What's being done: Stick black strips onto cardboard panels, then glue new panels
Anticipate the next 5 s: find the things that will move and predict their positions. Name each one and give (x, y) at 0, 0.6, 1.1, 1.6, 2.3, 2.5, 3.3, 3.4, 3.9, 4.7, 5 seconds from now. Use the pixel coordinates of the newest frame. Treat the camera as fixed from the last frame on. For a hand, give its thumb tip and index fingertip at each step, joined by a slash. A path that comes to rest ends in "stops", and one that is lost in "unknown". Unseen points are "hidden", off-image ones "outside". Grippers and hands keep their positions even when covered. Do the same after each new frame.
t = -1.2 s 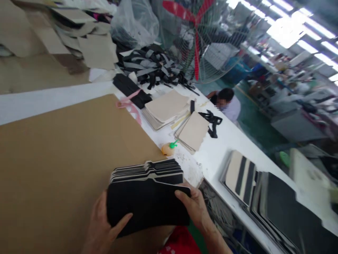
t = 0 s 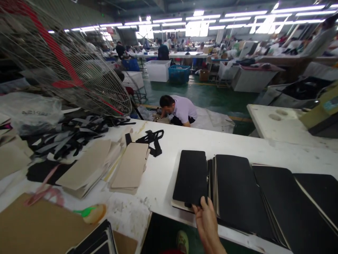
black panel: (191, 176) (193, 179) (183, 187) (188, 183) (191, 181) (192, 181) (191, 182) (190, 183) (186, 183) (191, 185) (190, 178)
short stack of black-striped panels: (182, 205) (182, 205) (182, 205) (182, 205) (186, 209) (190, 210) (187, 211) (188, 212) (183, 212) (190, 222) (171, 203)
right hand: (202, 195)/(204, 193) (203, 203)/(205, 203) (150, 233)/(153, 231) (199, 171)/(205, 166) (199, 168)/(206, 162) (202, 147)/(203, 147) (192, 149)/(198, 155) (191, 149)/(197, 155) (187, 148)/(194, 153) (188, 162)/(191, 156) (173, 180)/(175, 175)

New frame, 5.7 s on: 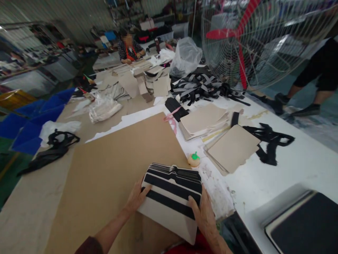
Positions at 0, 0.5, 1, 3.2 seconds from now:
thick stack of black-striped panels: (170, 200) (169, 197) (168, 200) outside
left hand: (149, 185)/(147, 176) (152, 182)/(149, 175) (152, 188)/(150, 180) outside
right hand: (192, 197)/(201, 185) (191, 190)/(203, 180) (188, 198)/(198, 181) outside

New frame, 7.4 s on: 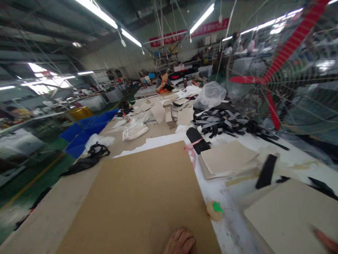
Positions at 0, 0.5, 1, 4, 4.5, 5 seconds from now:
loose stack of beige and black panels: hidden hidden (95, 212) hidden hidden (99, 176)
bundle of black strips tied with pink ribbon: (198, 140) (198, 140) (198, 140) hidden (200, 135) (181, 138)
beige cardboard panel: hidden hidden (139, 208) (138, 190) stops

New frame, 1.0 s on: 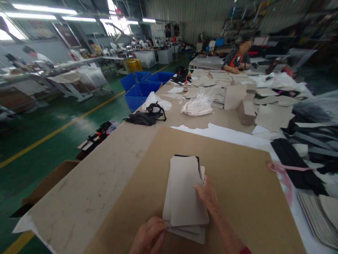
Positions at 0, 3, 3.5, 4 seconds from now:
loose stack of beige and black panels: (185, 198) hidden hidden (219, 167)
bundle of black strips tied with pink ribbon: (296, 166) hidden (300, 155) (301, 156)
beige cardboard panel: (187, 190) (189, 173) stops

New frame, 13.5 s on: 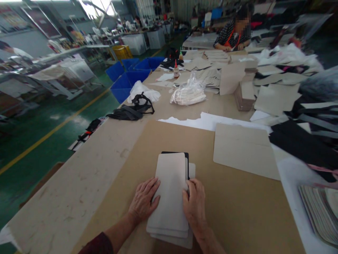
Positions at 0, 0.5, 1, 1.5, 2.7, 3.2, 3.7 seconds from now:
beige cardboard panel: (170, 191) (226, 182) (242, 174) (247, 180) (249, 170) stops
beige cardboard panel: hidden (171, 190) (171, 190) (171, 190) (231, 206) (245, 200) (252, 209)
right hand: (185, 190)/(185, 184) (237, 167)/(230, 165) (245, 159)/(237, 156) (223, 169)/(220, 164) (237, 185)/(232, 186) (246, 179)/(238, 177) (208, 188)/(206, 183)

